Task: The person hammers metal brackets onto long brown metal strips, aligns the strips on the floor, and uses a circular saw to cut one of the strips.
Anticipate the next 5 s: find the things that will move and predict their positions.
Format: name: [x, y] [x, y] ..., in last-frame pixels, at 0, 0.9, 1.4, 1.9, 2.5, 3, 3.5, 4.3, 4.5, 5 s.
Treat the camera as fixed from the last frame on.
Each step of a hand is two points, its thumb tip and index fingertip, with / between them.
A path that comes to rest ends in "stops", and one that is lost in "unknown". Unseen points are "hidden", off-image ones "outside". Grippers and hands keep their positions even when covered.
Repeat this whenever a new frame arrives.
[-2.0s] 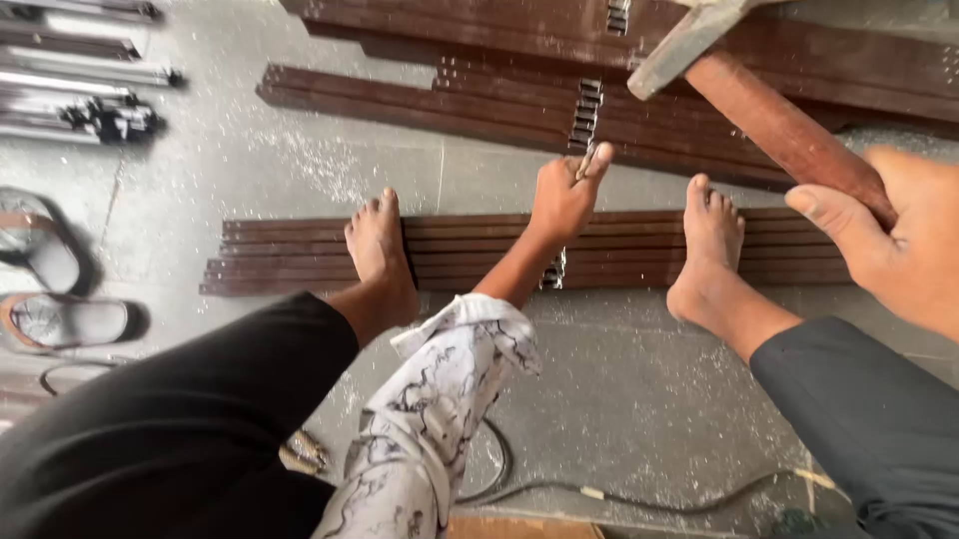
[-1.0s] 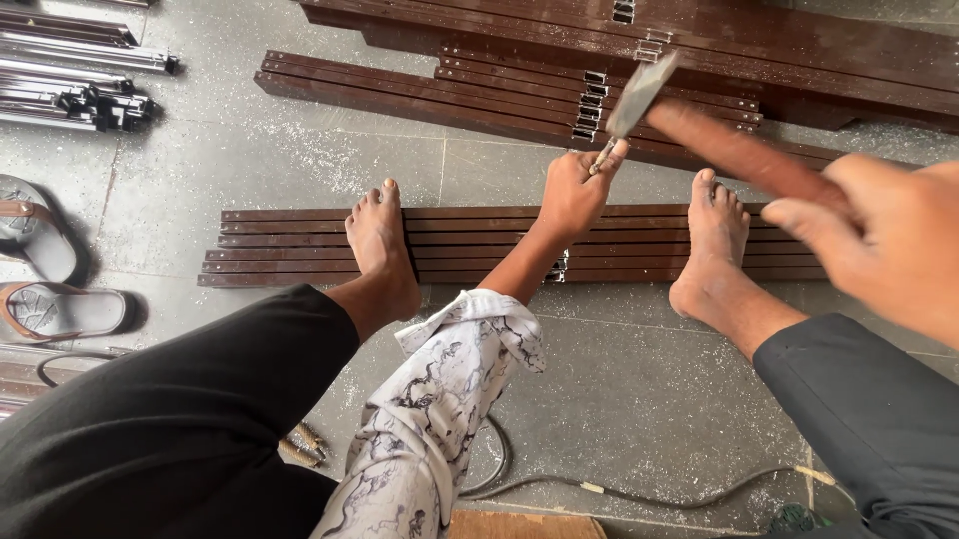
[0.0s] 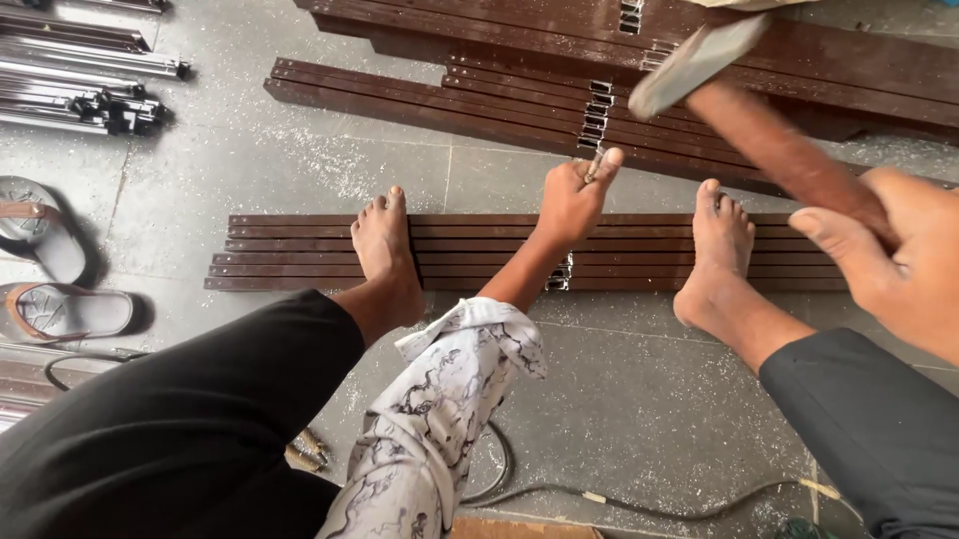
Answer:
wooden-handled hammer: [755, 133] [751, 124] [749, 121] [748, 120] [744, 119] [735, 128] [789, 146] [721, 152] [716, 152] [717, 179]
thin metal chisel with yellow band: [586, 178] [575, 158] [577, 158] [577, 156] [596, 164] [599, 164] [585, 156] [594, 173] [595, 176] [574, 188]
left hand: [620, 158]/[588, 200] [607, 125]/[570, 175] [611, 125]/[578, 176] [612, 123]/[577, 175] [628, 140]/[605, 180] [632, 140]/[610, 177] [618, 142]/[593, 185] [626, 150]/[603, 187] [625, 151]/[602, 188] [616, 146]/[600, 175]
right hand: [798, 217]/[842, 235] [790, 213]/[829, 221] [787, 210]/[826, 219] [788, 212]/[825, 217] [783, 203]/[834, 215] [779, 207]/[818, 207] [706, 290]/[733, 202] [771, 229]/[821, 240] [762, 233]/[816, 243] [778, 227]/[833, 240]

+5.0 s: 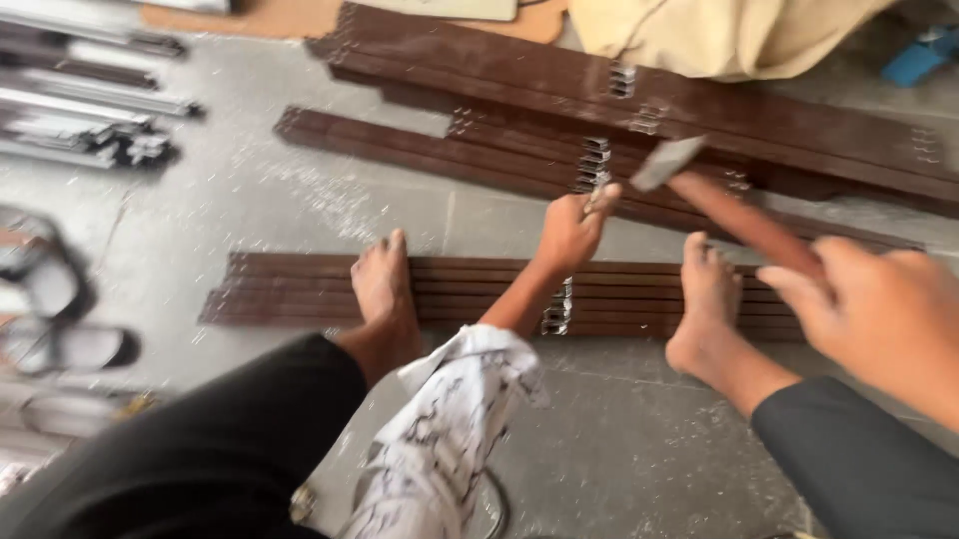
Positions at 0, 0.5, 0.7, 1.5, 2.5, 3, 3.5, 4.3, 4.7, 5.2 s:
wooden-handled hammer: [724, 210] [761, 166] [759, 167] [727, 178] [746, 201] [729, 167] [768, 128] [739, 186] [733, 191] [914, 97]
thin metal chisel with yellow band: [584, 214] [588, 188] [589, 186] [598, 196] [604, 205] [584, 190] [591, 195] [575, 179] [581, 184] [599, 183]
left hand: [626, 176]/[609, 203] [618, 162]/[588, 209] [619, 160]/[588, 206] [623, 172]/[608, 213] [628, 174]/[613, 208] [612, 163]/[586, 209] [617, 172]/[597, 213] [602, 154]/[578, 201] [610, 158]/[583, 202] [631, 163]/[595, 204]
right hand: [783, 257]/[835, 270] [795, 244]/[838, 264] [795, 246]/[840, 266] [769, 251]/[826, 270] [770, 267]/[819, 284] [766, 247]/[813, 263] [760, 251]/[810, 266] [782, 264]/[830, 283] [776, 269]/[827, 291] [790, 241]/[818, 254]

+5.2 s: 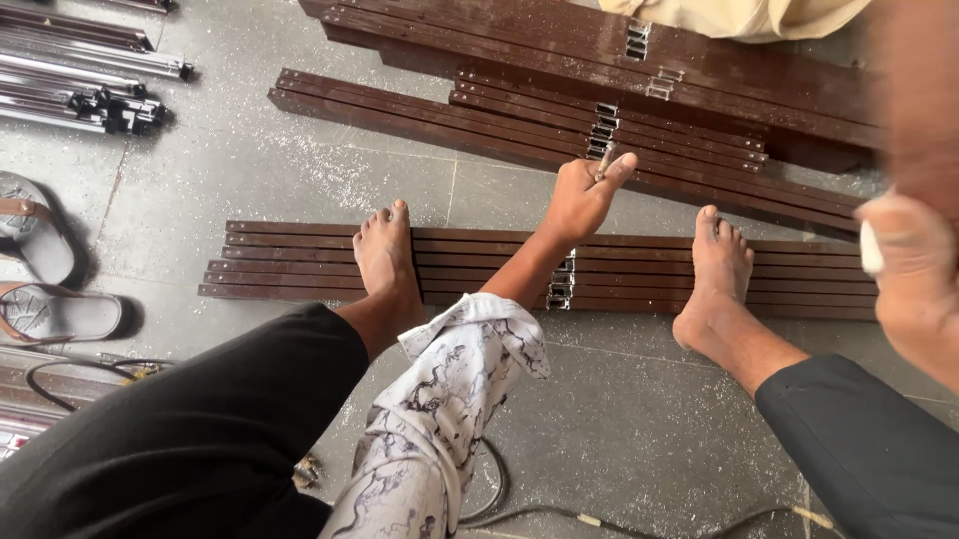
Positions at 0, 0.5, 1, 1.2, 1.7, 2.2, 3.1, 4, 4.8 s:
wooden-handled hammer: [922, 90] [759, 139] [809, 135] [795, 130] [765, 147] [766, 168] [764, 166] [776, 157] [814, 149]
thin metal chisel with yellow band: [598, 178] [620, 210] [680, 288] [618, 204] [594, 190] [591, 198] [571, 185] [598, 192] [670, 262]
left hand: [630, 158]/[594, 200] [659, 193]/[652, 203] [720, 293]/[720, 253] [643, 200]/[639, 210] [625, 166]/[596, 210] [620, 165]/[589, 209] [602, 158]/[578, 209] [621, 178]/[593, 220] [716, 263]/[704, 250]
right hand: [794, 238]/[821, 250] [797, 221]/[824, 235] [835, 234]/[845, 263] [824, 230]/[837, 258] [759, 253]/[797, 255] [800, 257]/[820, 260] [704, 213]/[709, 224] [792, 253]/[821, 264] [714, 301]/[746, 240]

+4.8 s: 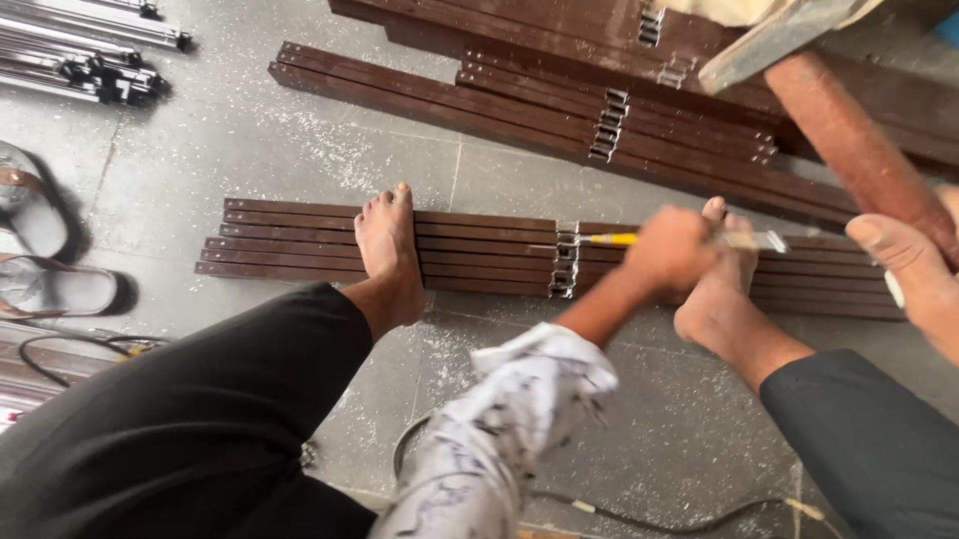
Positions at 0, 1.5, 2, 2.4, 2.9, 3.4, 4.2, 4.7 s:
wooden-handled hammer: [832, 123] [837, 115] [787, 129] [752, 140] [847, 113] [835, 104] [808, 115] [801, 126]
thin metal chisel with yellow band: [674, 241] [681, 246] [573, 163] [614, 170] [686, 293] [566, 163] [547, 172] [617, 205]
left hand: [722, 242]/[709, 229] [723, 255]/[731, 234] [605, 139]/[577, 187] [652, 146]/[620, 188] [724, 305]/[725, 295] [598, 141]/[578, 195] [569, 143]/[554, 195] [647, 180]/[622, 225]
right hand: [718, 281]/[754, 219] [756, 231]/[790, 219] [668, 270]/[719, 200] [694, 207]/[728, 206] [667, 258]/[725, 201] [688, 304]/[722, 197] [688, 201]/[709, 204] [709, 191]/[715, 204]

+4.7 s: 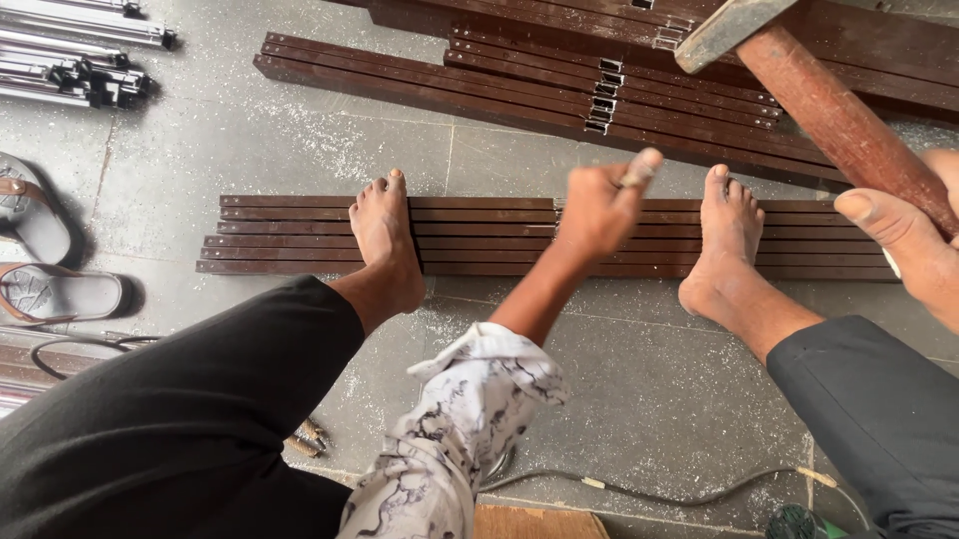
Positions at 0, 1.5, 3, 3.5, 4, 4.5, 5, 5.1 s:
wooden-handled hammer: [815, 99] [806, 126] [798, 135] [812, 125] [825, 116] [828, 96] [809, 112] [808, 111]
thin metal chisel with yellow band: [620, 186] [570, 171] [600, 162] [628, 163] [671, 231] [575, 163] [539, 168] [538, 168]
left hand: [652, 159]/[625, 207] [600, 137]/[579, 193] [638, 142]/[596, 188] [667, 148]/[618, 192] [721, 227]/[710, 209] [612, 164]/[603, 193] [566, 141]/[551, 192] [565, 140]/[550, 191]
right hand: [716, 169]/[723, 183] [693, 263]/[730, 169] [726, 164]/[732, 176] [716, 178]/[738, 184] [698, 250]/[735, 177] [688, 272]/[727, 172] [668, 264]/[722, 170] [654, 246]/[722, 179]

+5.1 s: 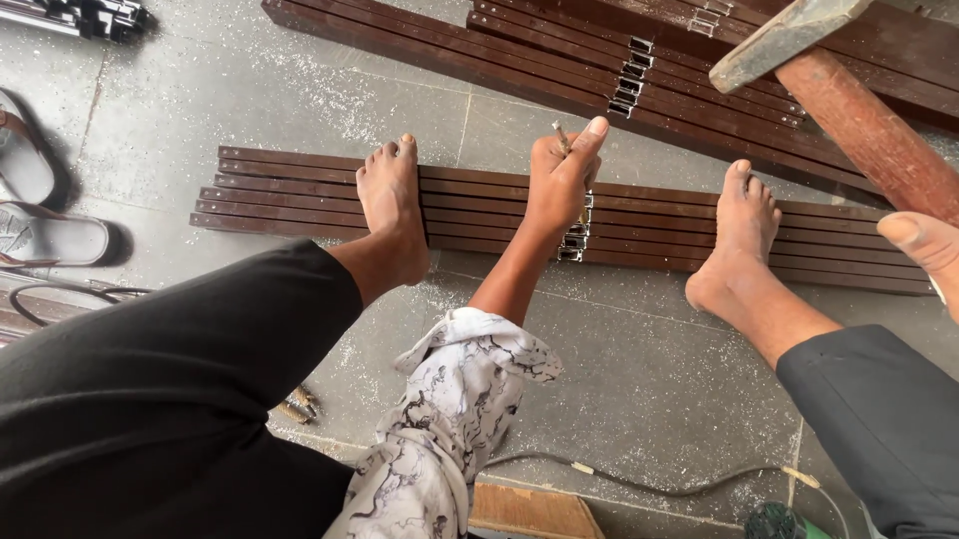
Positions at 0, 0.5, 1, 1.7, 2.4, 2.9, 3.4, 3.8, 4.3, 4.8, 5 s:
wooden-handled hammer: [848, 114] [843, 119] [873, 116] [903, 66] [846, 113] [817, 142] [867, 117] [906, 92] [852, 112] [832, 124] [841, 130]
thin metal chisel with yellow band: [565, 151] [571, 151] [618, 154] [667, 253] [562, 159] [604, 172] [628, 185] [695, 305] [592, 140] [639, 178] [646, 181]
left hand: [597, 123]/[575, 177] [604, 124]/[583, 178] [654, 135]/[614, 186] [719, 271]/[721, 246] [593, 132]/[573, 183] [642, 149]/[604, 200] [675, 173]/[652, 204] [742, 343]/[741, 322] [626, 118]/[589, 172] [679, 157]/[630, 206] [685, 161]/[634, 207]
right hand: [671, 243]/[748, 178] [709, 168]/[740, 177] [704, 182]/[744, 188] [699, 224]/[739, 174] [663, 262]/[737, 180] [708, 176]/[735, 186] [708, 197]/[742, 182] [740, 182]/[749, 193] [682, 247]/[757, 183] [709, 196]/[745, 183] [735, 174]/[739, 185]

